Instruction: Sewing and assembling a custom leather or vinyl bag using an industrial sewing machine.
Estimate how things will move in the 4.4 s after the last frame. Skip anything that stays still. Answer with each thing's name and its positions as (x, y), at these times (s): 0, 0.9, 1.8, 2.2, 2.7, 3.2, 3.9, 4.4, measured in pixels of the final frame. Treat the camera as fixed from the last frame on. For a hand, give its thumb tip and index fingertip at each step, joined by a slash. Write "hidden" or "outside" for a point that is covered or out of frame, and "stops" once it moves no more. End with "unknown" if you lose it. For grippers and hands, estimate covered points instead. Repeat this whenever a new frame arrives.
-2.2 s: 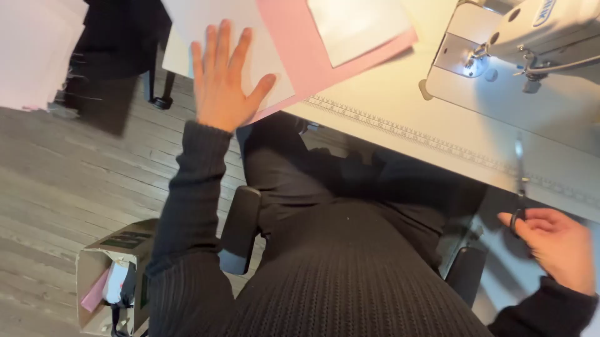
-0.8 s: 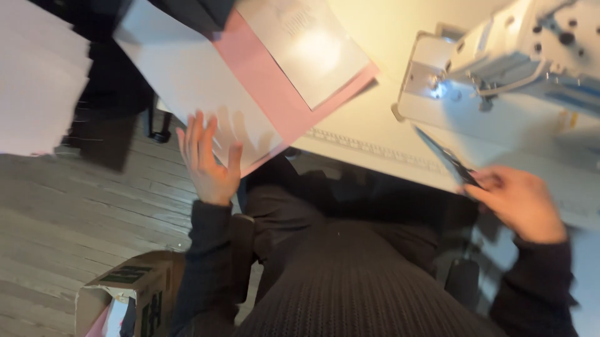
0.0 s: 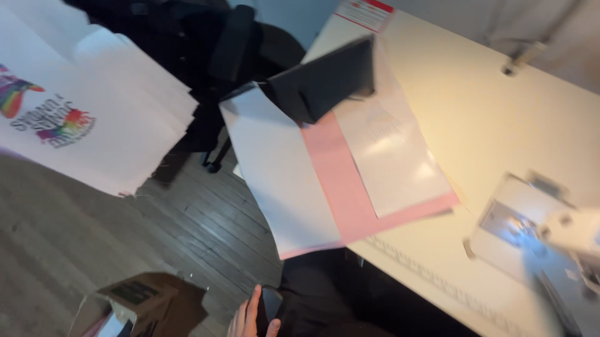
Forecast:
pink, white and black vinyl bag: (333, 154) (333, 154) (359, 152) (368, 152) (349, 163) (354, 153) stops
left hand: (275, 314)/(255, 288) (215, 327)/(190, 291) (305, 173)/(317, 155) (329, 161)/(308, 153) (248, 210)/(230, 171) (237, 178)/(237, 166) (233, 166)/(228, 160) (235, 172)/(234, 169)

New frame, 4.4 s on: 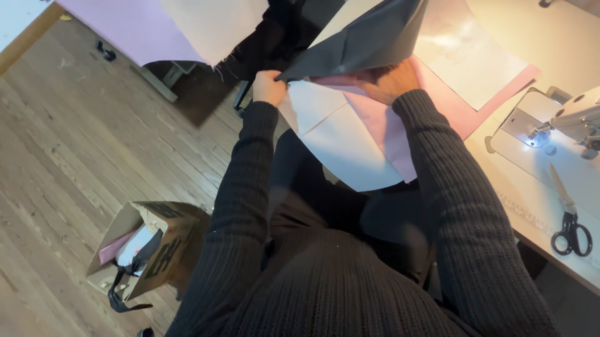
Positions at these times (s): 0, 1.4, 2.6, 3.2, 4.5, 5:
pink, white and black vinyl bag: (394, 84) (404, 79) (404, 77) (401, 79) (384, 65) (377, 71)
left hand: (286, 76)/(284, 74) (302, 65)/(299, 66) (304, 59)/(306, 52) (332, 62)/(334, 68) (312, 80)/(319, 100) (309, 82)/(326, 88)
right hand: (355, 80)/(369, 51) (368, 61)/(374, 57) (348, 78)/(361, 46) (342, 86)/(347, 40) (346, 77)/(355, 35) (337, 68)/(340, 28)

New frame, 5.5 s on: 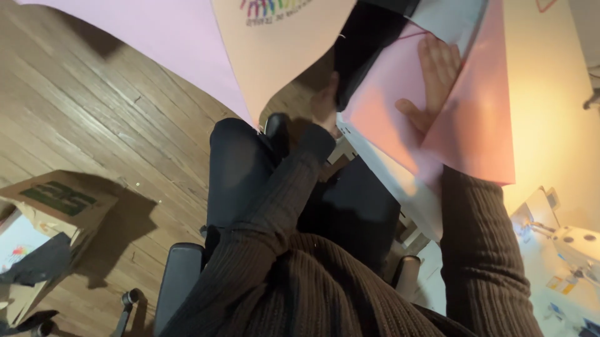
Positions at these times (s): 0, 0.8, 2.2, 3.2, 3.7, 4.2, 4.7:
pink, white and black vinyl bag: (427, 98) (434, 115) (445, 105) (456, 129) (486, 164) (472, 176) (477, 191)
left hand: (333, 75)/(347, 91) (348, 68)/(345, 95) (365, 60)/(357, 89) (349, 108)/(334, 81) (454, 27)/(457, 14) (436, 33)/(405, 37) (426, 94)/(389, 97)
right hand: (398, 98)/(425, 41) (404, 126)/(443, 71) (422, 118)/(460, 69) (437, 143)/(491, 104) (433, 188)/(486, 138) (443, 196)/(464, 156) (470, 198)/(508, 148)

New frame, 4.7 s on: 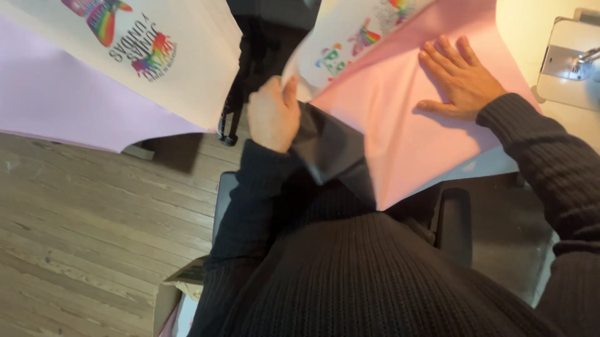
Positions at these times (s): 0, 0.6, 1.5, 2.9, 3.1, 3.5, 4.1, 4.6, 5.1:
pink, white and black vinyl bag: (408, 103) (406, 110) (393, 77) (395, 72) (378, 73) (361, 65) (363, 78) (373, 86) (357, 62)
left hand: (294, 77)/(282, 95) (278, 91)/(270, 97) (273, 110)/(278, 112) (290, 98)/(298, 105) (276, 94)/(292, 100) (276, 101)/(292, 115) (286, 100)/(297, 109) (284, 111)/(294, 123) (285, 93)/(294, 88)
right hand: (419, 111)/(424, 54) (447, 186)/(443, 197) (516, 31)/(524, 54) (328, 89)/(321, 80) (324, 74)/(323, 67) (307, 89)/(302, 61) (303, 87)/(304, 64) (346, 106)/(349, 89) (353, 108)/(358, 95)

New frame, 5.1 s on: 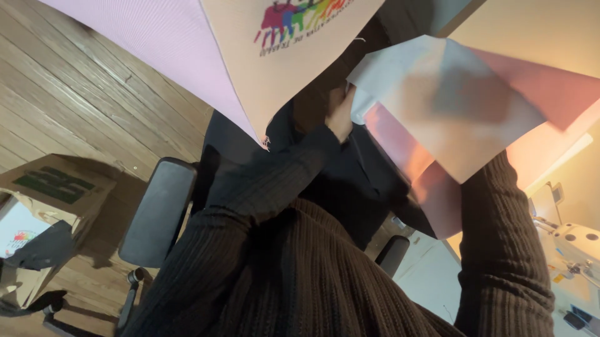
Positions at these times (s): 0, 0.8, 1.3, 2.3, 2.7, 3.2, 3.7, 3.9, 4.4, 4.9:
pink, white and black vinyl bag: (459, 126) (446, 140) (459, 145) (475, 135) (472, 132) (482, 144) (468, 177) (461, 169) (451, 166) (448, 169)
left hand: (355, 83)/(363, 81) (350, 98)/(348, 94) (358, 94)/(355, 106) (361, 92)/(358, 105) (359, 95)/(349, 98) (401, 51)/(376, 67) (418, 81)/(403, 47) (419, 27)/(402, 29) (377, 30)/(359, 58) (368, 31)/(349, 48)
right hand: (417, 164)/(425, 150) (431, 152)/(433, 145) (438, 147)/(435, 145) (467, 44)/(444, 63) (449, 48)/(453, 52) (438, 95)/(444, 91) (430, 151)/(474, 108) (425, 162)/(473, 113) (424, 163)/(475, 123) (416, 161)/(466, 127)

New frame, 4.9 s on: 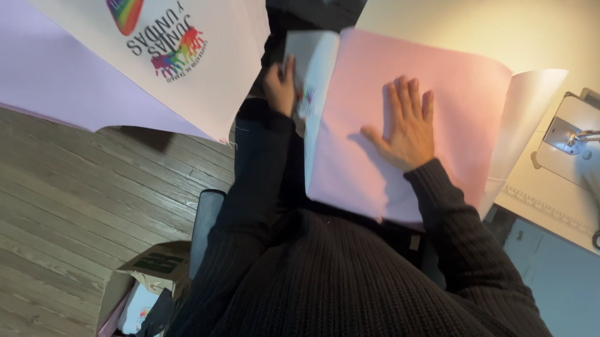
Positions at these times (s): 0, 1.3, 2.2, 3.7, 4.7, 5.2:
pink, white and black vinyl bag: (408, 126) (373, 146) (361, 151) hidden (361, 168) (359, 166)
left hand: (291, 57)/(290, 75) (290, 83)/(300, 92) (293, 75)/(299, 81) (290, 95)/(301, 111) (296, 79)/(290, 96) (290, 80)/(297, 100)
right hand: (363, 130)/(393, 85) (302, 114)/(341, 85) (307, 113)/(349, 83) unknown

